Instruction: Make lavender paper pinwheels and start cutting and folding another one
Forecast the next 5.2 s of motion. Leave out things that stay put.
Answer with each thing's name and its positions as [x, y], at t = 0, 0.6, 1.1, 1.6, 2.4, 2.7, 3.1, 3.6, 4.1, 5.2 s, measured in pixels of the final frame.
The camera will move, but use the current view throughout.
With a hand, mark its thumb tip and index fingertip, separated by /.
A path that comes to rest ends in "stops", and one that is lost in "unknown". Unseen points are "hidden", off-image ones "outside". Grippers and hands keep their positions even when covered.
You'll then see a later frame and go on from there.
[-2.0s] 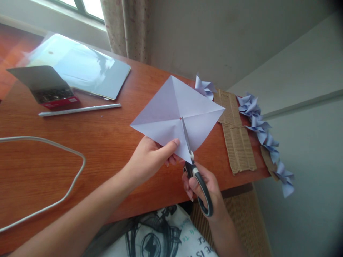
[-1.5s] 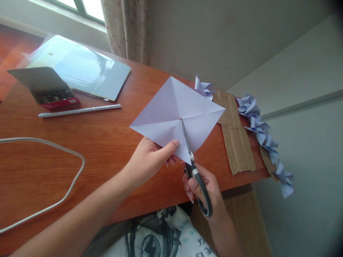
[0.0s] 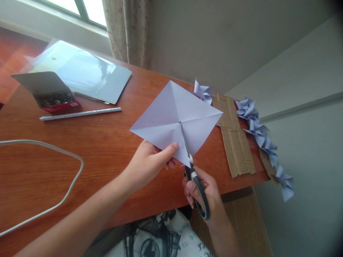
lavender paper square: [178, 122] [178, 122] [178, 121] [179, 122] [184, 131] [180, 127] [166, 114] [193, 161] [196, 139] [185, 132]
black and white scissors: [192, 169] [192, 169] [191, 170] [191, 169] [192, 166] [190, 168] [220, 160] [230, 146] [237, 143] [220, 150]
left hand: [182, 145]/[178, 159] [182, 144]/[178, 158] [180, 144]/[175, 158] [180, 145]/[176, 157] [184, 152]/[182, 158] [181, 147]/[178, 157] [161, 135]/[157, 145] [183, 175]/[183, 176] [171, 143]/[174, 142] [187, 147]/[182, 147]
right hand: [186, 182]/[179, 168] [187, 183]/[178, 169] [190, 185]/[179, 172] [189, 184]/[182, 173] [190, 178]/[183, 173] [188, 183]/[180, 170] [214, 180]/[206, 162] [227, 159]/[216, 149] [217, 149]/[218, 140] [197, 150]/[206, 143]

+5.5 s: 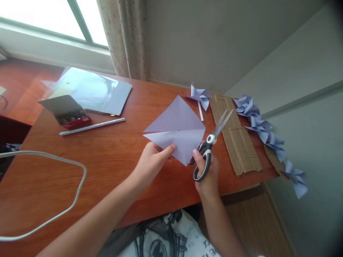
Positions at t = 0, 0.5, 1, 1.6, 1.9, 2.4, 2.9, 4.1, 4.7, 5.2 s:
lavender paper square: [178, 131] [164, 128] [189, 140] [175, 122] [164, 115] stops
black and white scissors: [210, 143] [205, 158] [209, 162] [204, 155] [198, 168] [190, 173] [190, 170] stops
left hand: [180, 145]/[177, 148] [166, 137]/[165, 139] [182, 153]/[179, 156] [173, 141]/[169, 146] [169, 136]/[166, 142] [170, 138]/[168, 148] stops
right hand: [194, 149]/[198, 145] [204, 168]/[195, 163] [202, 162]/[200, 170] [202, 163]/[195, 160] [199, 180]/[189, 173] [191, 186]/[183, 175] [189, 184]/[183, 174] [188, 183]/[183, 177] [184, 183]/[182, 178] [184, 182]/[182, 178]

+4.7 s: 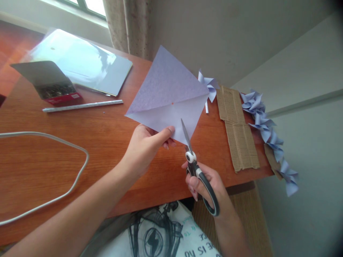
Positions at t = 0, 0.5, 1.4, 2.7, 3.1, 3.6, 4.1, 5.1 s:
lavender paper square: [171, 101] [171, 100] [171, 102] [178, 113] [178, 112] stops
left hand: [176, 129]/[173, 140] [176, 128]/[172, 140] [176, 129]/[172, 140] [182, 136]/[177, 147] stops

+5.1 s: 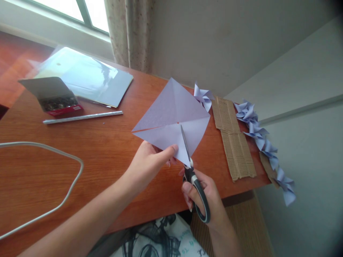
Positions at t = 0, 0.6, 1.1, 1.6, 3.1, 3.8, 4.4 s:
lavender paper square: [177, 122] [177, 122] [162, 125] [181, 150] [167, 114] [168, 117] [169, 118]
black and white scissors: [191, 171] [191, 171] [198, 172] [212, 147] [201, 163] [187, 176] [190, 178]
left hand: [180, 147]/[175, 156] [180, 147]/[174, 156] [169, 137]/[167, 147] [179, 160]/[175, 162] [169, 135]/[165, 144] [170, 138]/[166, 150] [171, 140]/[166, 151]
right hand: [182, 181]/[180, 179] [182, 182]/[180, 179] [196, 187]/[188, 175] [208, 156]/[200, 150] [195, 174]/[192, 163] [185, 195]/[179, 182] [190, 195]/[181, 183]

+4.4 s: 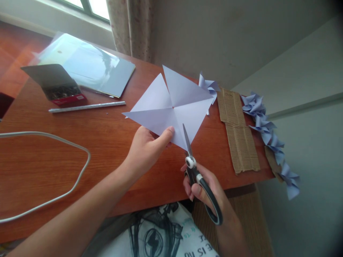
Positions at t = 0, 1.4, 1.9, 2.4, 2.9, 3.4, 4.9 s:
lavender paper square: [173, 107] [173, 107] [172, 107] [173, 107] [173, 106] [173, 106] [180, 115]
left hand: [174, 130]/[169, 141] [174, 131]/[170, 140] [174, 130]/[170, 139] [173, 130]/[170, 139] [173, 129]/[170, 139] [173, 130]/[170, 139] [181, 135]/[176, 143]
right hand: [193, 184]/[184, 173] [192, 182]/[183, 173] [189, 181]/[183, 175] [189, 182]/[183, 177] [186, 181]/[183, 177] [185, 181]/[183, 177] [190, 180]/[183, 174]

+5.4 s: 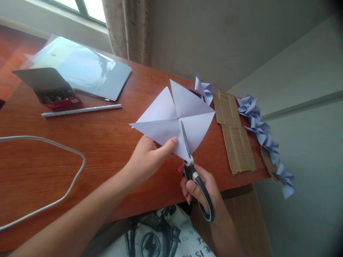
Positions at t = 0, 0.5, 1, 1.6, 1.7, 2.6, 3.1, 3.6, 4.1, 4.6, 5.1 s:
lavender paper square: [177, 119] [178, 117] [178, 118] [178, 118] [177, 119] [177, 119] [177, 119] [182, 122] [183, 127] stops
left hand: [179, 139]/[174, 145] [179, 139]/[175, 146] [180, 139]/[175, 145] [180, 139]/[178, 143] [180, 139]/[178, 141] [179, 140]/[178, 140] [177, 138]/[177, 136] [179, 141]/[178, 141] [182, 145]/[182, 145] stops

